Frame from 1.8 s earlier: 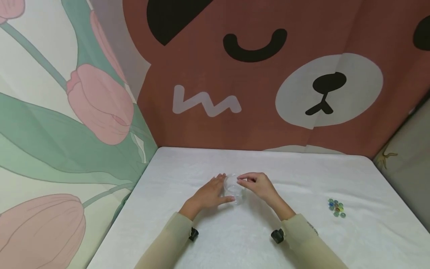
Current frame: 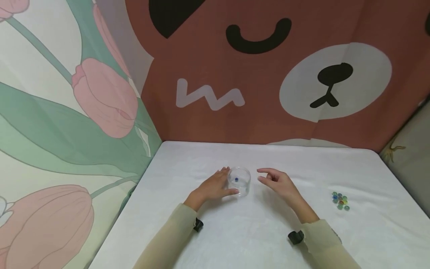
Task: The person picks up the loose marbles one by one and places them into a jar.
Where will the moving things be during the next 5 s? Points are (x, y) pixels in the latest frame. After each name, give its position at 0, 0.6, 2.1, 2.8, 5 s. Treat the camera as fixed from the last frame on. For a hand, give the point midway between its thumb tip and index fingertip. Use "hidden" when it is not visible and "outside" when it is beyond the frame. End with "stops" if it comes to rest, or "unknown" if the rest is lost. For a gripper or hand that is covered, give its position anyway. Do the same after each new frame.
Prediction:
right hand: (260, 175) (288, 184) (348, 201) (348, 208) (341, 209)

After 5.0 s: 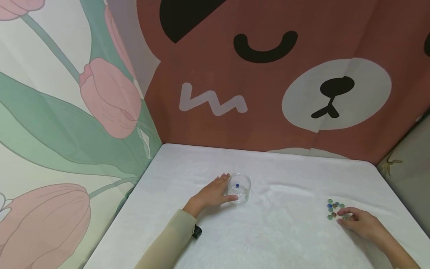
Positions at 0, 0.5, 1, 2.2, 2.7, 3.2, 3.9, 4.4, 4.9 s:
yellow-green glass marble: (340, 217) (344, 218) (342, 217) (308, 199) (284, 191) (263, 184) (247, 180) (242, 181) hidden
right hand: (340, 218) (343, 220) (343, 218) (310, 200) (285, 191) (264, 185) (249, 181) (243, 181) (244, 179)

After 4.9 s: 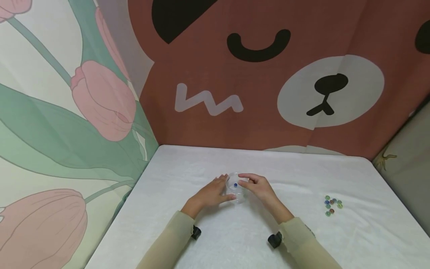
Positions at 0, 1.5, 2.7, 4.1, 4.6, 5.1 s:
right hand: (241, 179) (277, 181) (324, 188) (344, 201) (341, 203) (342, 205)

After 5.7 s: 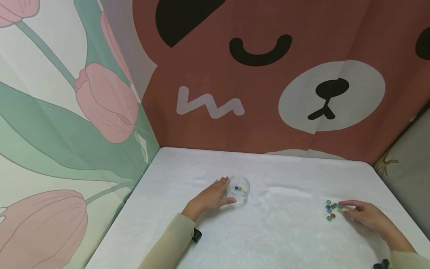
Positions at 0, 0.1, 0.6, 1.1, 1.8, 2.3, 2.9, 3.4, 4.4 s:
green glass marble: (341, 205) (341, 205) (341, 204) (328, 194) (303, 188) (290, 186) (272, 185) (260, 186) (242, 185)
right hand: (342, 210) (343, 210) (344, 205) (330, 194) (304, 190) (291, 188) (274, 187) (262, 187) (244, 187)

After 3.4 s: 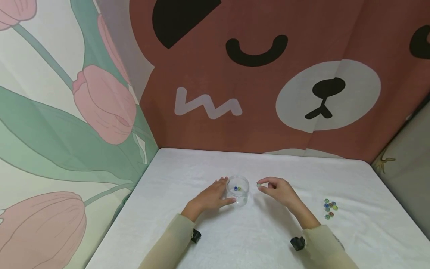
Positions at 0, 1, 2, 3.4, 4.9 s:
green glass marble: (259, 185) (241, 185) (244, 190) stops
right hand: (260, 187) (242, 186) (252, 183) (296, 187) (336, 199)

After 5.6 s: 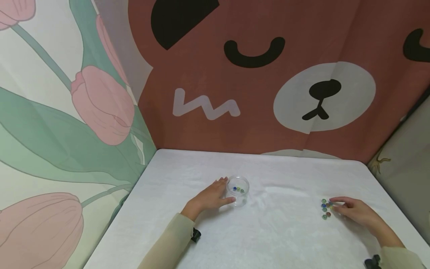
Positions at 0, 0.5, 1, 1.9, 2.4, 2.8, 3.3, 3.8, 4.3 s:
yellow-green glass marble: (332, 208) (332, 208) (333, 205) (335, 203) (327, 199) (319, 197) (307, 194) (294, 191) (281, 187)
right hand: (333, 204) (335, 206) (337, 206) (339, 203) (330, 199) (321, 198) (308, 196) (295, 193) (282, 189)

